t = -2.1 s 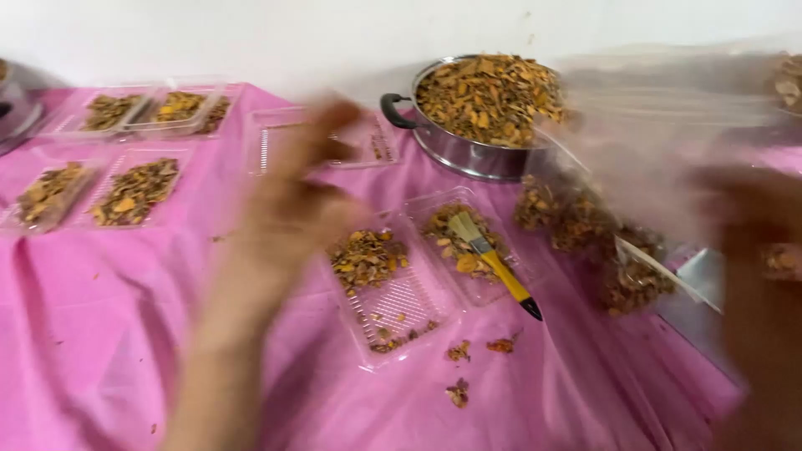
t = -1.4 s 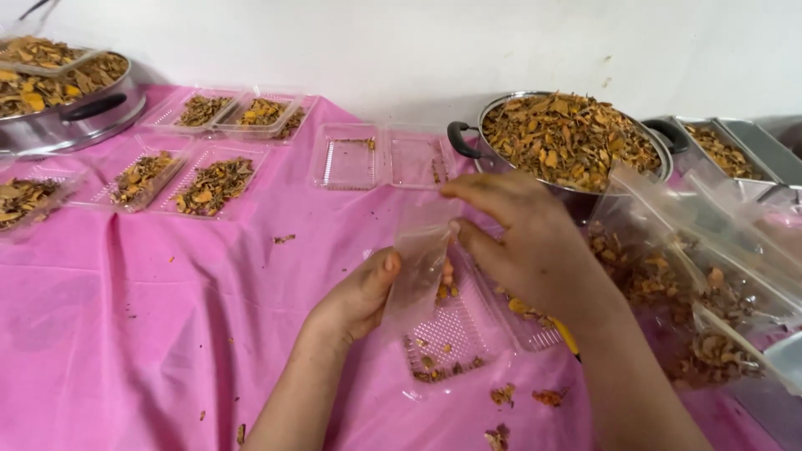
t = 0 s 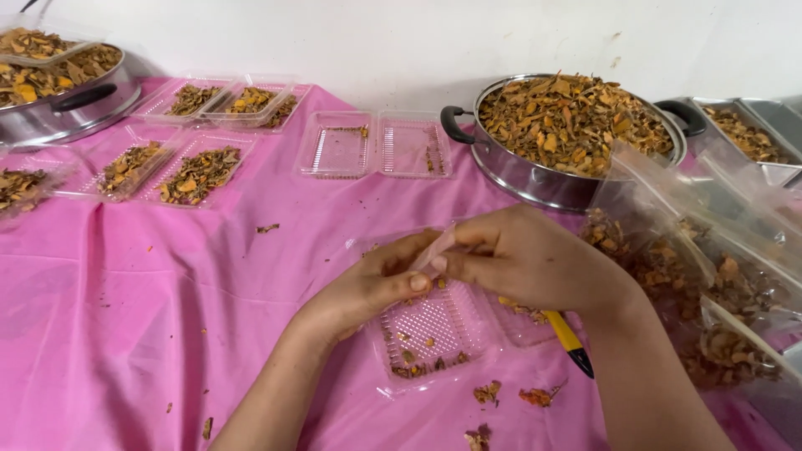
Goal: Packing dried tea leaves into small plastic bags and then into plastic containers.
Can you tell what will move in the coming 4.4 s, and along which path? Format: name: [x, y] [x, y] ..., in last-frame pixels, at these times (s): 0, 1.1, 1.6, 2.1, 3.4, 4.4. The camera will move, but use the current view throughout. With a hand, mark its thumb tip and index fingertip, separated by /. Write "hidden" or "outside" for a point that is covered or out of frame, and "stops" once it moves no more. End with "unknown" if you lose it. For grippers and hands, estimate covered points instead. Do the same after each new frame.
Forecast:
small clear plastic bag: [429, 259] [345, 233] [354, 239] [370, 240] [405, 252] [408, 258]
portion of dried tea leaves: [401, 275] [401, 275] [360, 276] [404, 263] [421, 257] [420, 258]
left hand: [430, 283]/[447, 234] [372, 217]/[344, 196] [382, 232]/[361, 203] [393, 270]/[363, 214] [433, 283]/[398, 217] [432, 286]/[399, 226]
right hand: [438, 267]/[415, 268] [380, 297]/[384, 248] [389, 287]/[384, 257] [427, 244]/[412, 222] [435, 214]/[424, 212] [438, 223]/[430, 203]

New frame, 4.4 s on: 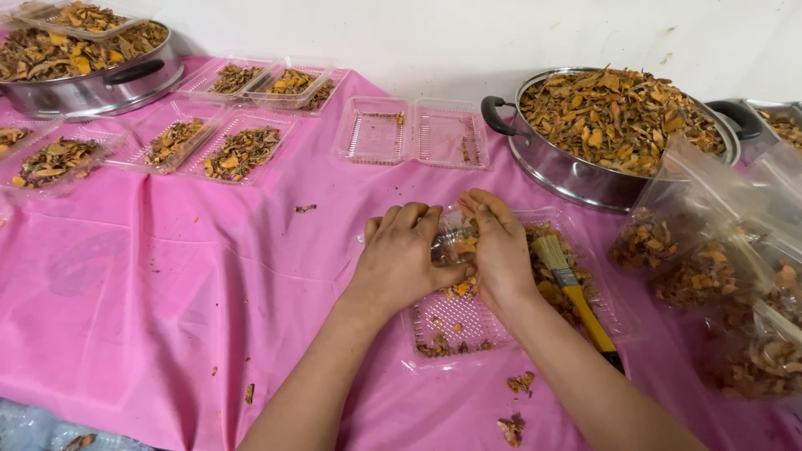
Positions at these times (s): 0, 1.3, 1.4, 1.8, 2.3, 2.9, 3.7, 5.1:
small clear plastic bag: [446, 244] [465, 256] [464, 254] [393, 222] [384, 264] [402, 259] [456, 254] [459, 247]
open clear clamshell container with tea leaves: [499, 286] [499, 286] [499, 286] [499, 286] [502, 292] [512, 297] stops
portion of dried tea leaves: [465, 243] [467, 262] [469, 259] [437, 266] [426, 270] [428, 271] [475, 257] [478, 307]
left hand: [469, 273]/[438, 212] [482, 282]/[455, 196] [479, 281]/[454, 196] [430, 214]/[409, 189] [414, 214]/[422, 229] [448, 255]/[433, 221] [464, 290]/[448, 214] [486, 268]/[445, 208]
right hand: [481, 210]/[472, 190] [539, 156]/[497, 139] [545, 153]/[500, 138] [447, 248]/[440, 200] [426, 292]/[434, 249] [438, 271]/[450, 258] [478, 215]/[470, 221] [504, 188]/[471, 184]

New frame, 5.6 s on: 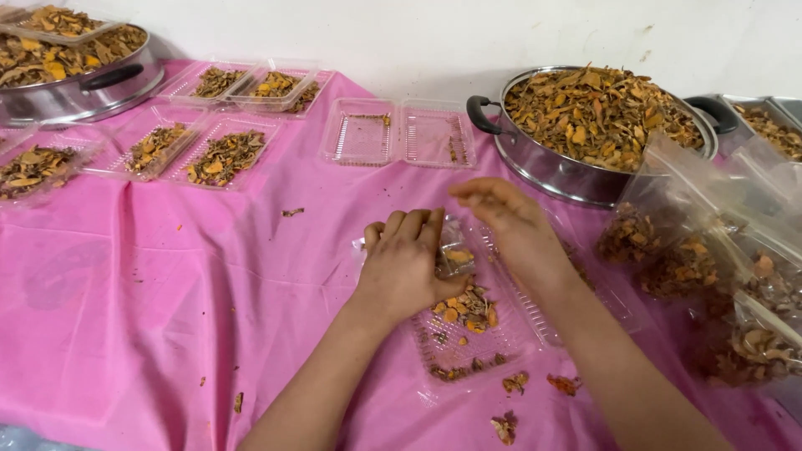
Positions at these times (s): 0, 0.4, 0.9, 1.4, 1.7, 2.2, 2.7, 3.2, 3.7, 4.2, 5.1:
small clear plastic bag: [451, 254] [450, 262] [486, 268] [421, 219] [386, 206] [390, 254] [389, 252] [391, 255] [395, 235] [444, 251] [450, 246]
portion of dried tea leaves: [465, 307] [465, 307] [465, 307] [465, 307] [465, 307] [435, 278] [428, 279] [427, 273] [436, 273] [478, 255] [475, 245]
left hand: [469, 285]/[440, 212] [458, 293]/[451, 185] [493, 308]/[497, 214] [424, 206]/[361, 156] [412, 204]/[372, 144] [403, 196]/[401, 188] [410, 196]/[404, 191] [413, 203]/[406, 195] [420, 219]/[399, 182] [459, 296]/[449, 205] [470, 280]/[442, 200]
right hand: [470, 203]/[452, 184] [469, 254]/[440, 249] [508, 262]/[492, 262] [485, 284]/[465, 250] [490, 316]/[428, 270] [454, 285]/[428, 259] [438, 295]/[424, 267] [413, 298]/[421, 259] [427, 274]/[436, 265] [465, 238]/[465, 244] [478, 205]/[469, 230]

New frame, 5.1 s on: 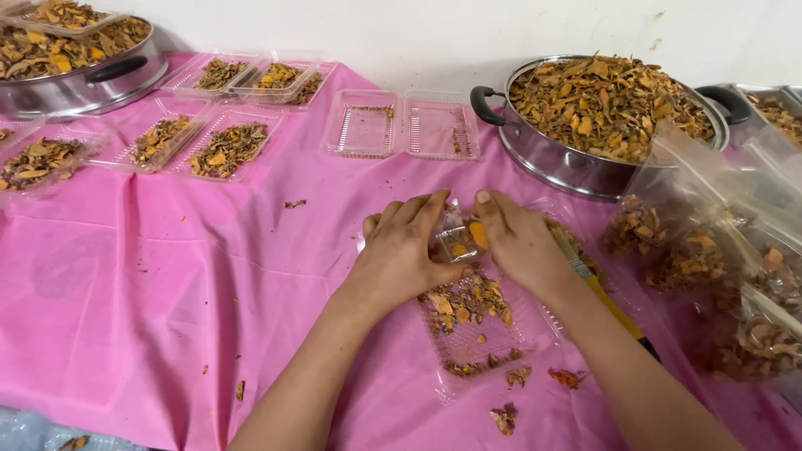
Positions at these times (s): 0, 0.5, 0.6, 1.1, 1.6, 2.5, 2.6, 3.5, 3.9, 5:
small clear plastic bag: [451, 238] [448, 243] [448, 240] [439, 234] [411, 214] [398, 253] [398, 252] [397, 250] [392, 246] [449, 237]
portion of dried tea leaves: [474, 236] [461, 240] [458, 243] [445, 235] [429, 241] [398, 253] [398, 253] [396, 252] [391, 251] [464, 236]
left hand: [471, 272]/[444, 192] [464, 272]/[449, 210] [464, 272]/[451, 209] [460, 267]/[445, 194] [439, 216]/[403, 153] [426, 196]/[430, 196] [421, 196]/[427, 197] [422, 200]/[428, 208] [415, 198]/[420, 200] [471, 270]/[449, 188]
right hand: [480, 197]/[471, 222] [485, 242]/[463, 221] [482, 241]/[462, 217] [496, 242]/[465, 221] [506, 232]/[476, 184] [466, 308]/[460, 312] [470, 300]/[453, 290] [430, 293]/[426, 257] [449, 276]/[429, 265] [480, 245]/[461, 205]

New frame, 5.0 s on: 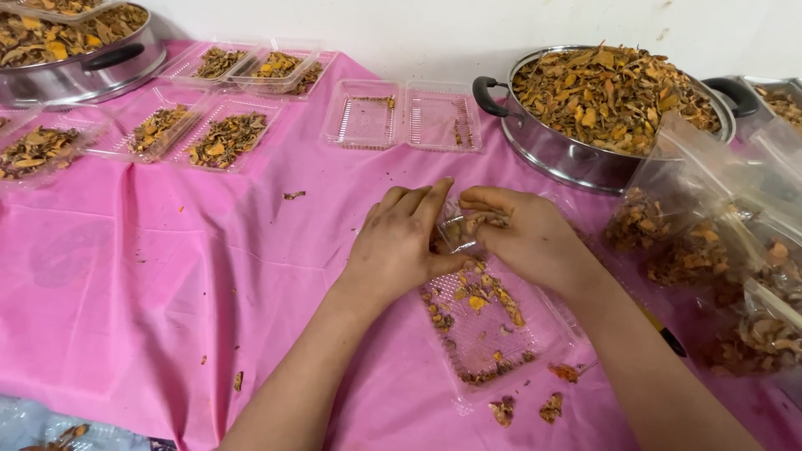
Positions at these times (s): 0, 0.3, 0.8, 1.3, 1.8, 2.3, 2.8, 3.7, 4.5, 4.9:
small clear plastic bag: [449, 229] [454, 225] [457, 222] [442, 211] [387, 218] [397, 246] [393, 241] stops
portion of dried tea leaves: [464, 228] [462, 222] [459, 223] [444, 213] [386, 224] [395, 251] [391, 247] stops
left hand: [470, 263]/[449, 180] [476, 262]/[450, 172] [482, 262]/[452, 164] [471, 235]/[428, 141] [376, 158]/[397, 140] [427, 192]/[431, 194] [415, 185]/[417, 190] [414, 178]/[415, 186] [411, 178]/[406, 187] [414, 180]/[413, 189]
right hand: [480, 238]/[461, 198] [487, 228]/[459, 183] [472, 199]/[464, 171] [529, 178]/[510, 157] [504, 260]/[497, 278] [471, 266]/[454, 253] [438, 329]/[410, 261] [448, 281]/[426, 246] [431, 292]/[426, 272] [456, 261]/[452, 247]

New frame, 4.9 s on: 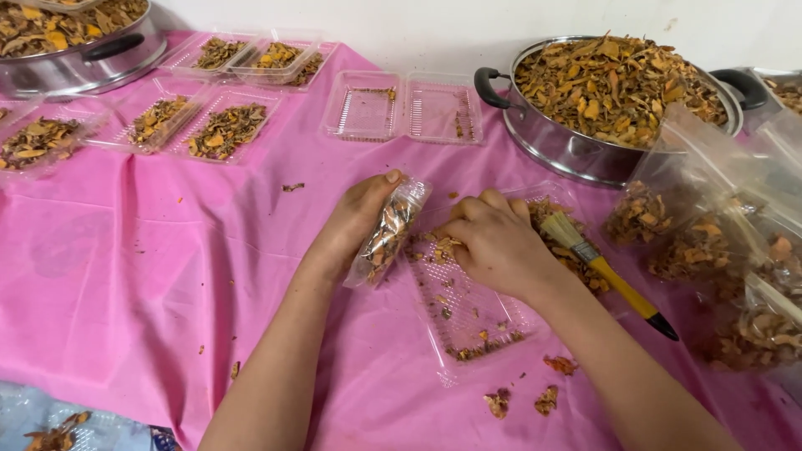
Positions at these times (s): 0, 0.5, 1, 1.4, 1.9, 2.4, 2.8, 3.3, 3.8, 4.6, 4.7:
left hand: [411, 171]/[411, 181] [408, 174]/[412, 186] [410, 169]/[414, 181] [407, 174]/[410, 181] [415, 171]/[417, 182] [405, 174]/[410, 200] [412, 175]/[414, 187] [403, 172]/[408, 184] [406, 172]/[409, 183] [413, 178]/[415, 179] [410, 173]/[407, 160]
right hand: [454, 254]/[450, 240] [463, 238]/[459, 233] [492, 257]/[485, 249] [446, 282]/[428, 275] [470, 323]/[475, 341] [482, 270]/[482, 286] [454, 243]/[449, 235] [426, 263]/[415, 253] [466, 264]/[443, 243] [466, 255]/[456, 252] [471, 251]/[457, 239]

